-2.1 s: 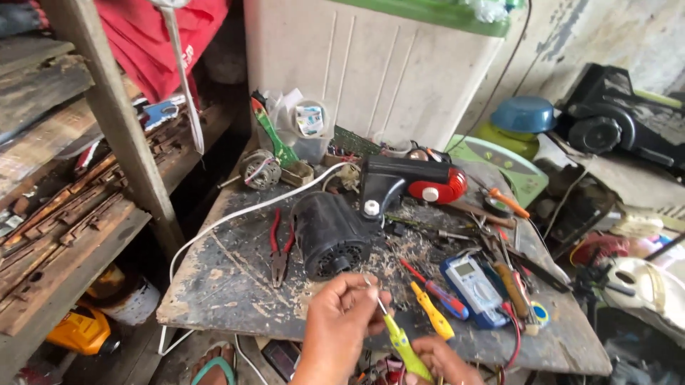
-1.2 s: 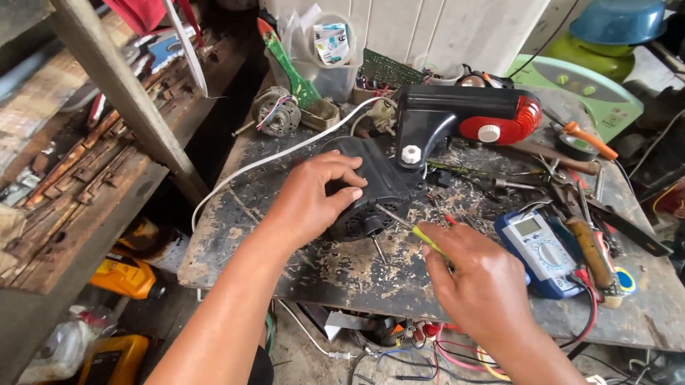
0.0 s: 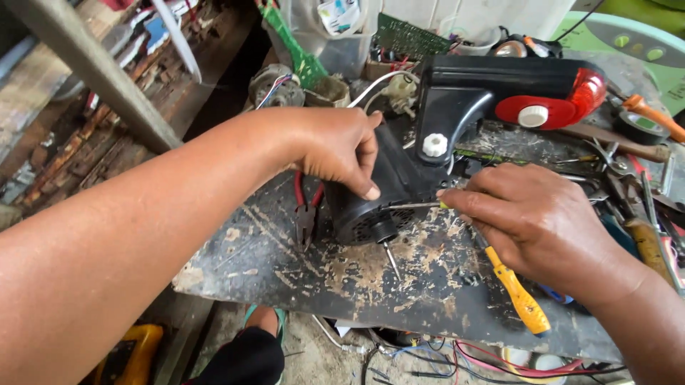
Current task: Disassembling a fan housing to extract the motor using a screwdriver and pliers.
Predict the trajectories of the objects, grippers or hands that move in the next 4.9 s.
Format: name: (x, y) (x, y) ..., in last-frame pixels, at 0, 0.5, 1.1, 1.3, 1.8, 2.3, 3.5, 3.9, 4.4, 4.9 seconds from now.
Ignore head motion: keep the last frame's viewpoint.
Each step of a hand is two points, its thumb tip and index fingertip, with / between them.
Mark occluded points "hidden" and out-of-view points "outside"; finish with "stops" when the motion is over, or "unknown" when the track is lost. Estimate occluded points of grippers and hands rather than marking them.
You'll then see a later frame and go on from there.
lime-green screwdriver: (455, 205) (479, 207) (487, 233) (484, 251) (509, 178) (512, 190) (518, 197) (503, 208) (499, 216) (486, 168)
black and red fan body with motor housing: (432, 141) (440, 141) (461, 145) (469, 145) (479, 147) (503, 155) (485, 156) (471, 151) (473, 160) (467, 166)
round black vented motor cover: (379, 222) (381, 222) (393, 227) (396, 225) (402, 224) (418, 236) (403, 225) (409, 226) (409, 237) hidden
left hand: (367, 199)/(358, 192) (369, 201)/(364, 190) (375, 199)/(363, 191) (375, 198)/(361, 190) (389, 192)/(376, 189) (409, 211)/(430, 196) (428, 192)/(414, 175) (414, 225)/(419, 198) (400, 224)/(427, 211) (407, 229)/(425, 209)
right hand: (470, 215)/(444, 198) (487, 221)/(450, 206) (511, 246)/(481, 222) (498, 251)/(470, 224) (521, 176)/(476, 190) (525, 185)/(479, 196) (529, 195)/(496, 204) (511, 212)/(482, 208) (524, 220)/(488, 211) (503, 163)/(484, 179)

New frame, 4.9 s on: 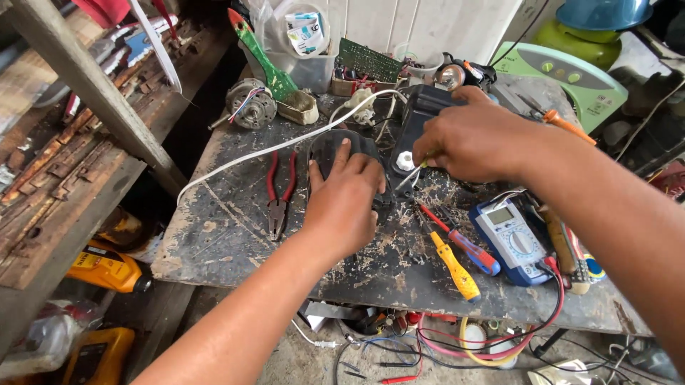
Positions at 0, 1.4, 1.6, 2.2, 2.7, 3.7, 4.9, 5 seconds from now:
lime-green screwdriver: (426, 163) (397, 159) (411, 89) (425, 239) (420, 243) (433, 213) (437, 227) (433, 232)
black and red fan body with motor housing: (405, 157) (413, 158) (406, 162) (415, 162) (418, 161) stops
round black vented motor cover: hidden hidden hidden (381, 213) (380, 210) hidden (356, 215) (356, 215)
left hand: (364, 214)/(378, 197) (376, 218)/(382, 179) (377, 218)/(382, 166) (382, 220)/(378, 202) (382, 221)/(376, 202) (390, 211)/(383, 205) (392, 200)/(377, 179) (392, 197)/(376, 178)
right hand: (438, 158)/(425, 172) (398, 155)/(399, 173) (404, 157)/(413, 168) (426, 239)/(418, 225) (421, 246)/(415, 230) (431, 216)/(425, 216) (437, 228)/(436, 234) (438, 237)/(435, 239)

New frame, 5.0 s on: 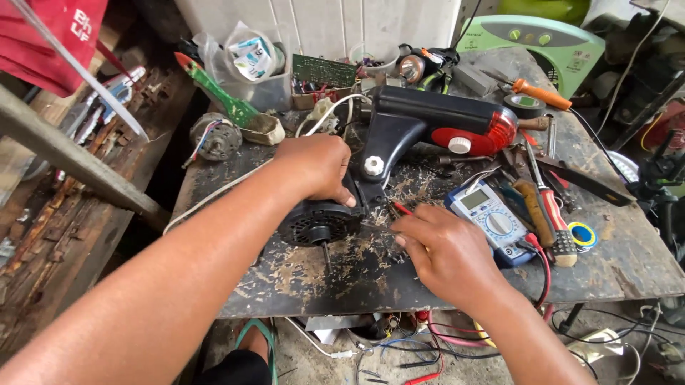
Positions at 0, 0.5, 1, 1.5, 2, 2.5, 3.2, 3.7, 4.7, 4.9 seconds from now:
lime-green screwdriver: (394, 231) (350, 222) (356, 222) (325, 287) (314, 262) (310, 248) (338, 194) (338, 198) (342, 223) (347, 218)
black and red fan body with motor housing: (374, 163) (373, 165) (364, 166) (348, 170) (335, 178) (330, 180) (335, 163) (356, 160) stops
round black vented motor cover: (319, 227) (319, 229) (311, 231) (313, 230) (309, 234) (309, 231) (306, 242) (293, 246) (306, 240) (310, 241)
left hand: (352, 202)/(333, 187) (343, 193)/(326, 182) (275, 220)/(288, 202) (265, 242)/(277, 230) (271, 241)/(273, 232) (275, 236)/(279, 227) (285, 247)/(286, 235) (281, 249)/(285, 244) (296, 223)/(277, 194) (300, 206)/(273, 165)
right hand: (399, 235)/(397, 237) (334, 227)/(334, 209) (337, 225)/(336, 210) (319, 290)/(320, 282) (307, 276)/(321, 267) (310, 264)/(324, 257) (307, 225)/(318, 238) (304, 229)/(319, 244) (321, 232)/(300, 220) (334, 224)/(310, 214)

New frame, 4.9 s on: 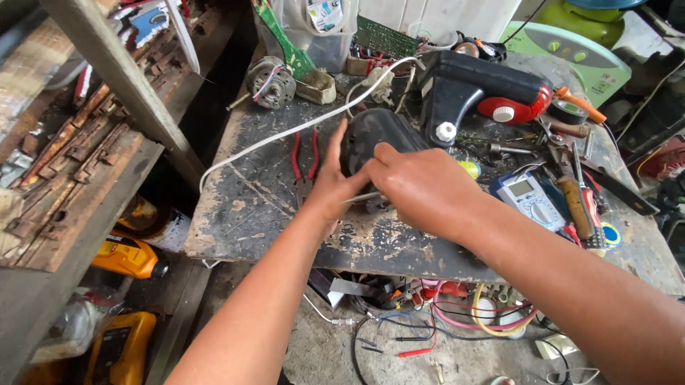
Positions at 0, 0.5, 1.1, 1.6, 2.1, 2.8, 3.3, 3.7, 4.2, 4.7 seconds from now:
lime-green screwdriver: (420, 182) (418, 191) (412, 180) (490, 154) (467, 178) (437, 63) (356, 129) (360, 126) (410, 170) (381, 244)
black and red fan body with motor housing: (444, 128) (449, 128) (444, 129) (452, 125) (453, 121) (413, 28) (356, 108) (340, 113) (343, 124) (339, 124)
round black vented motor cover: (375, 200) (374, 199) (376, 202) (408, 190) (412, 193) (414, 167) (361, 210) (357, 206) (364, 207) (355, 206)
left hand: (376, 163)/(346, 119) (379, 163)/(343, 124) (367, 185)/(344, 157) (400, 198)/(354, 138) (408, 195)/(365, 127) (382, 179)/(375, 150) (343, 210)/(344, 198) (328, 193)/(321, 161) (337, 177)/(341, 164) (341, 176)/(337, 173)
right hand: (404, 186)/(383, 173) (403, 195)/(384, 183) (387, 193)/(392, 188) (472, 163)/(470, 150) (435, 142)/(458, 128) (391, 72)/(390, 68) (322, 135)/(322, 144) (337, 140)/(340, 113) (390, 175)/(379, 170) (363, 224)/(374, 231)

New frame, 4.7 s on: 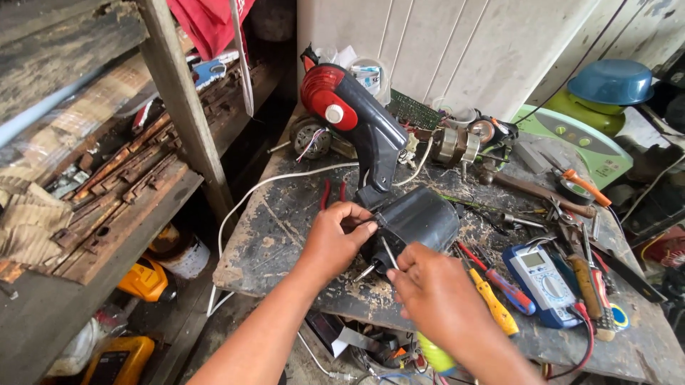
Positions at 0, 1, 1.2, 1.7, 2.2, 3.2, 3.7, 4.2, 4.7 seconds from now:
lime-green screwdriver: (409, 294) (367, 296) (389, 287) (395, 260) (407, 237) (456, 236) (448, 204) (462, 239) (474, 264)
round black vented motor cover: (383, 255) (378, 245) (377, 248) (387, 251) (391, 258) (391, 254) (396, 260) stops
right hand: (393, 273)/(403, 282) (367, 253)/(374, 255) (382, 264)/(381, 267) (390, 265)/(392, 269) (411, 243)/(412, 245) (418, 237)/(403, 229) (405, 229)/(413, 230) (416, 238)/(422, 246) (444, 266)/(438, 262)

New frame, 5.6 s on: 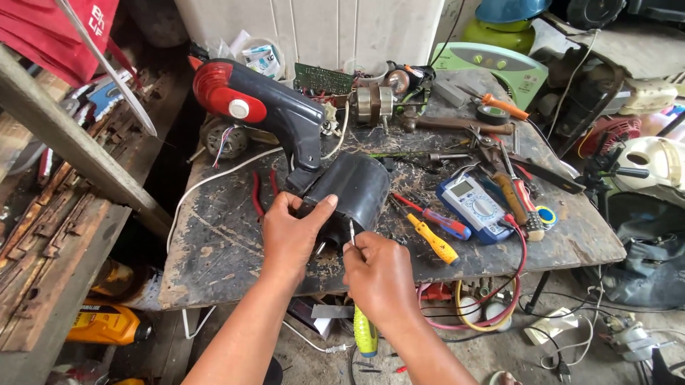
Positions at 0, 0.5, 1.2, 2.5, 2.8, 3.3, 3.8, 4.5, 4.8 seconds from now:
lime-green screwdriver: (360, 291) (375, 230) (376, 238) (375, 306) (384, 271) (396, 254) (430, 258) (376, 266) (370, 286)
round black vented motor cover: (333, 228) (337, 227) (337, 232) (340, 233) (344, 235) (345, 234) (344, 235) (339, 240) (331, 241)
left hand: (331, 199)/(298, 214) (328, 200)/(307, 211) (339, 210)/(315, 207) (342, 208)/(321, 208) (347, 210)/(318, 214) (344, 211)/(316, 208) (342, 212)/(318, 207) (338, 229)/(323, 213) (331, 228)/(313, 199)
right hand: (348, 248)/(351, 275) (378, 228)/(380, 246) (379, 243)/(383, 249) (357, 277)/(354, 293) (369, 275)/(378, 282) (389, 258)/(403, 264) (386, 256)/(401, 261) (359, 276)/(376, 271) (364, 290)/(368, 266)

